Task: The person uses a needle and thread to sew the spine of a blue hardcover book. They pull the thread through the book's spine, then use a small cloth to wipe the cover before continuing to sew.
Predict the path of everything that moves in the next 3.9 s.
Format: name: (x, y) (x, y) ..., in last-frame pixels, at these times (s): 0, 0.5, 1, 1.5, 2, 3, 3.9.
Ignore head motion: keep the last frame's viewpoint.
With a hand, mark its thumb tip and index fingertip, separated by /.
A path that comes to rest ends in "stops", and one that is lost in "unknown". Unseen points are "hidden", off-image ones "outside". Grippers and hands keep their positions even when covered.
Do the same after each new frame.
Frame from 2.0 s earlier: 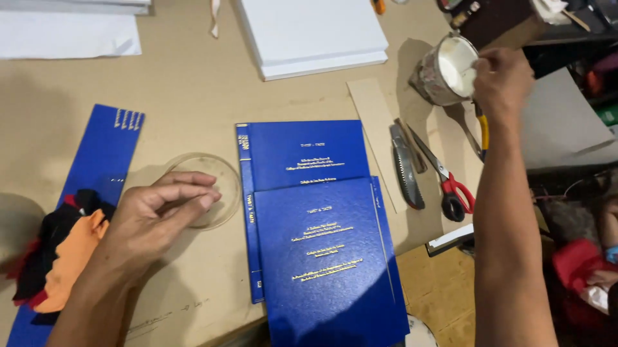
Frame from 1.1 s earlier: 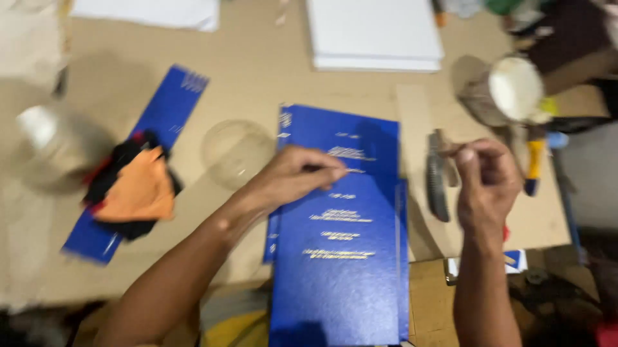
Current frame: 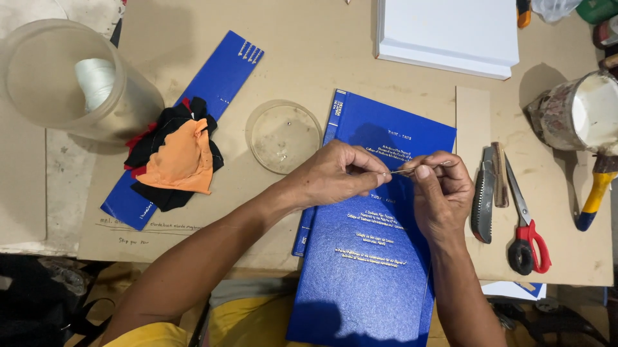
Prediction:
thin metal needle: (408, 171) (406, 172) (405, 175) (404, 174) (402, 177) (419, 184) (413, 191)
left hand: (379, 180)/(391, 178) (379, 185)/(389, 182) (378, 186)/(387, 183) (378, 187)/(390, 183) (377, 188)/(388, 183) (386, 178)/(396, 179) (394, 183)/(399, 178)
right hand: (423, 169)/(429, 162) (419, 171)/(425, 162) (420, 173)/(427, 166) (417, 174)/(423, 166) (414, 174)/(420, 166) (435, 193)/(445, 195) (428, 202)/(429, 192)

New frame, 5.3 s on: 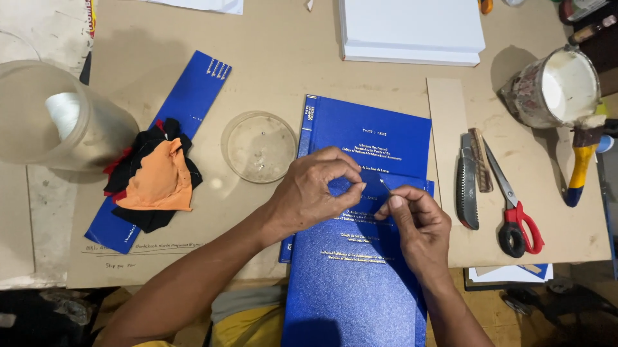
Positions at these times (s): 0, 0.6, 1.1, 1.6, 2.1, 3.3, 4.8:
thin metal needle: (387, 188) (388, 193) (382, 197) (380, 197) (381, 196) (385, 199) (400, 234)
left hand: (359, 183)/(359, 183) (364, 203)/(374, 196) (361, 197)/(375, 191) (361, 195)/(374, 191) (361, 193)/(375, 190) (354, 190)/(368, 181) (245, 175)/(241, 191)
right hand: (393, 199)/(389, 195) (397, 200)/(395, 194) (392, 203)/(388, 198) (389, 201)/(385, 198) (390, 201)/(388, 197) (393, 206)/(391, 201) (406, 244)/(406, 242)

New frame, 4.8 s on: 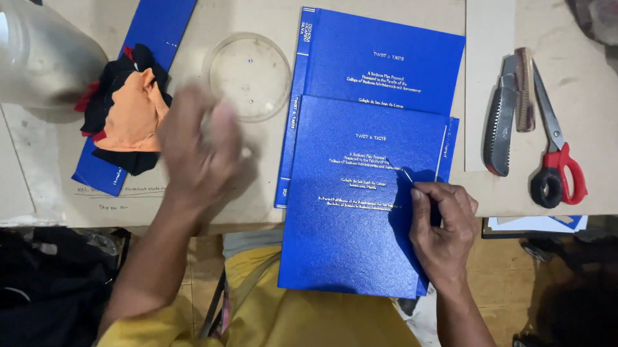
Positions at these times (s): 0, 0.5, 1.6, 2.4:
thin metal needle: (409, 179) (416, 166) (397, 125) (408, 137)
blue hardcover book cover with gold lettering: (364, 195) (364, 195) (362, 220) (358, 230)
left hand: (217, 108)/(215, 128) (158, 177)/(158, 158) (356, 118)/(367, 112) (358, 120)/(356, 128)
right hand: (415, 191)/(416, 188) (423, 180)/(424, 174) (408, 133)/(402, 132) (413, 154)/(414, 146)

